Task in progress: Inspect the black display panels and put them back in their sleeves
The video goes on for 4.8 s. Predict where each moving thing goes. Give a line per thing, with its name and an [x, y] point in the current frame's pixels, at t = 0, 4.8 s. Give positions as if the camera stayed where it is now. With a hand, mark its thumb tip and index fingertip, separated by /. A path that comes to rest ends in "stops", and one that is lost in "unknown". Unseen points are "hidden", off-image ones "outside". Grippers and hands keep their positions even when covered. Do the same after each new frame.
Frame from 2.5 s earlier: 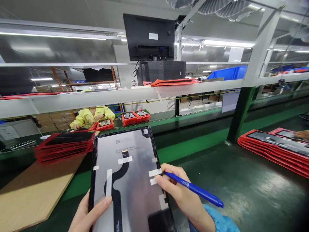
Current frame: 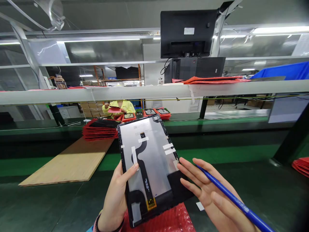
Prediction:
blue pen: [234, 200] [224, 217]
black display panel: [151, 169] [144, 163]
left hand: [140, 161]/[133, 150] [105, 159]/[109, 156]
right hand: [211, 188]/[199, 163] [186, 213]/[171, 164]

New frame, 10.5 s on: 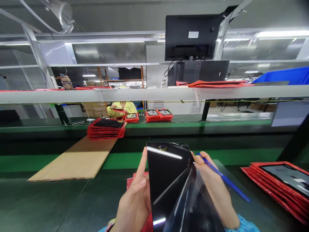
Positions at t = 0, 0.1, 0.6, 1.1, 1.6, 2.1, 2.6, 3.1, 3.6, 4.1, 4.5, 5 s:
blue pen: [223, 177] [220, 180] [207, 185] [191, 182] [197, 216] [197, 221] [225, 220] outside [201, 230] [201, 228] [202, 224] [247, 209]
black display panel: [176, 192] [180, 194] [156, 211] [159, 211] [169, 221] [166, 225] [144, 219] [88, 221] [85, 221] [88, 227] stops
black display panel: hidden hidden hidden hidden hidden hidden [155, 225] [155, 225] [155, 225] [155, 225] [159, 225] [164, 207]
red bubble-wrap sleeve: [140, 200] [140, 200] [140, 200] [140, 200] [140, 200] [168, 223] [144, 219] [89, 220] [85, 221] [88, 229] stops
left hand: [144, 175]/[146, 150] [146, 172]/[145, 151] [133, 181]/[127, 173] [138, 195]/[126, 182] [127, 193]/[118, 207] [132, 189]/[127, 200] [120, 203]/[119, 174] [78, 201]/[84, 188] [88, 188]/[85, 178] [133, 210]/[131, 204] [153, 215]/[152, 201] [148, 182]/[140, 161]
right hand: [203, 155]/[198, 153] [194, 159]/[198, 154] [192, 172]/[192, 167] [178, 175]/[177, 173] [176, 196]/[174, 188] [178, 207]/[174, 196] [196, 189]/[187, 187] [183, 225]/outside outside [174, 227]/outside [174, 218]/[180, 228] [208, 170]/[194, 168]

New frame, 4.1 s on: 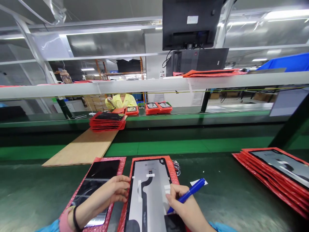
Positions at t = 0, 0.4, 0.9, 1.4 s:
blue pen: [186, 196] [187, 193] [222, 179] [211, 175]
black display panel: [150, 195] [152, 194] [154, 178] [151, 160]
left hand: [131, 184]/[130, 181] [147, 186]/[148, 177] [142, 160]/[136, 146] [138, 150]/[130, 140]
right hand: [164, 195]/[177, 205] [164, 188]/[169, 196] [194, 151]/[184, 151] [181, 160]/[177, 159]

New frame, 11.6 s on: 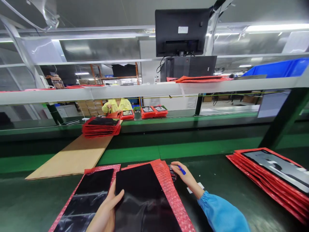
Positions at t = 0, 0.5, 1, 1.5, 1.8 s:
blue pen: [181, 170] [185, 170] [187, 174] [188, 173] [189, 173]
black display panel: [143, 201] [150, 200] [151, 202] [150, 203] [121, 206]
red bubble-wrap sleeve: [167, 195] [167, 195] [152, 199] [150, 200] [119, 205]
left hand: [123, 184]/[117, 175] [120, 182]/[114, 193] [132, 185]/[121, 191] [130, 180]/[127, 178] [108, 179]/[111, 166]
right hand: [173, 164]/[172, 164] [175, 163]/[174, 163] [178, 164]/[176, 163] stops

